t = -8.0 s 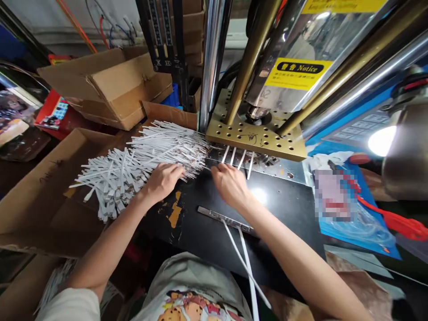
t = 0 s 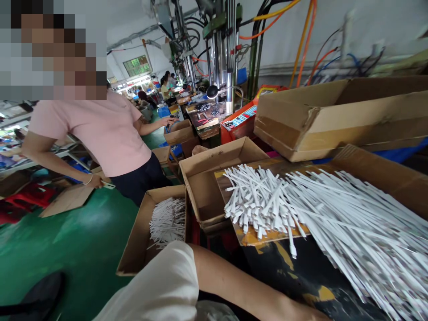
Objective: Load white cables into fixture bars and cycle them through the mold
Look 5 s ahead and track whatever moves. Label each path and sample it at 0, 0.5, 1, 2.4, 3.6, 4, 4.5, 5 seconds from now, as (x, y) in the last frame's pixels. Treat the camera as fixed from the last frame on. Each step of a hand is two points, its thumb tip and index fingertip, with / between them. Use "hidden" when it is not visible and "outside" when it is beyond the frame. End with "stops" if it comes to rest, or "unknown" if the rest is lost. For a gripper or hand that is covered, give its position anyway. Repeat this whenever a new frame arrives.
bunch of four white cables: hidden outside outside (249, 172) hidden hidden hidden hidden

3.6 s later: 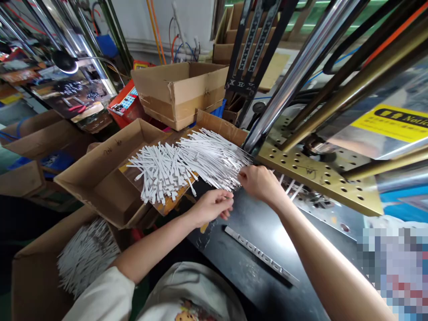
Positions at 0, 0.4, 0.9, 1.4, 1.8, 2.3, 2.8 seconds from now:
white cable: hidden hidden (232, 194) (237, 277) (246, 295) stops
white cable: hidden hidden (345, 237) outside outside (288, 320) (288, 320)
left hand: (237, 200)/(233, 199) (243, 190)/(240, 199) (239, 214)/(240, 212) (258, 249)/(259, 253) (254, 248)/(253, 251) (243, 212)/(239, 212) (241, 191)/(244, 179)
right hand: (242, 175)/(242, 181) (237, 188)/(235, 191) (277, 237)/(274, 239) (279, 267)/(268, 267) (282, 259)/(267, 257) (238, 177)/(233, 180) (309, 270)/(300, 267)

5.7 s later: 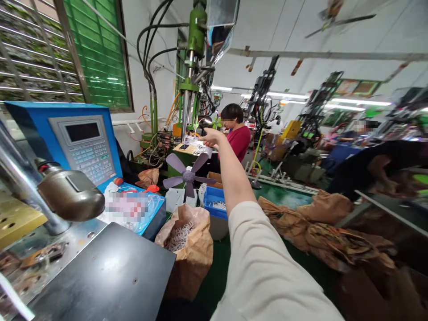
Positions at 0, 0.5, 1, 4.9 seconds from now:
white cable: hidden hidden outside (26, 290)

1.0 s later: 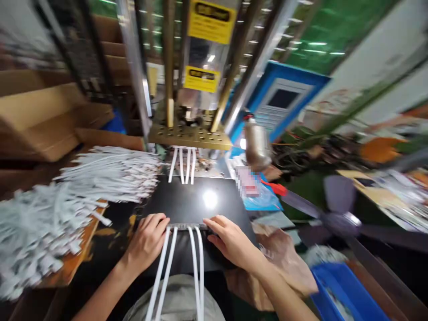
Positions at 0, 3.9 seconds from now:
white cable: (168, 272) (176, 166)
white cable: (195, 272) (187, 167)
white cable: (158, 272) (170, 169)
white cable: (201, 272) (190, 170)
left hand: (163, 231)/(169, 222) (169, 150)/(174, 146)
right hand: (216, 235)/(200, 224) (195, 149)/(192, 147)

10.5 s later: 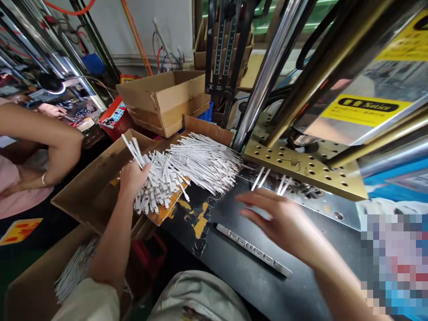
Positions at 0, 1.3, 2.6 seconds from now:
white cable: hidden (221, 197) (237, 300)
white cable: hidden (316, 288) (266, 315)
left hand: (153, 163)/(144, 168) (248, 243)/(246, 243) (240, 214)/(241, 210)

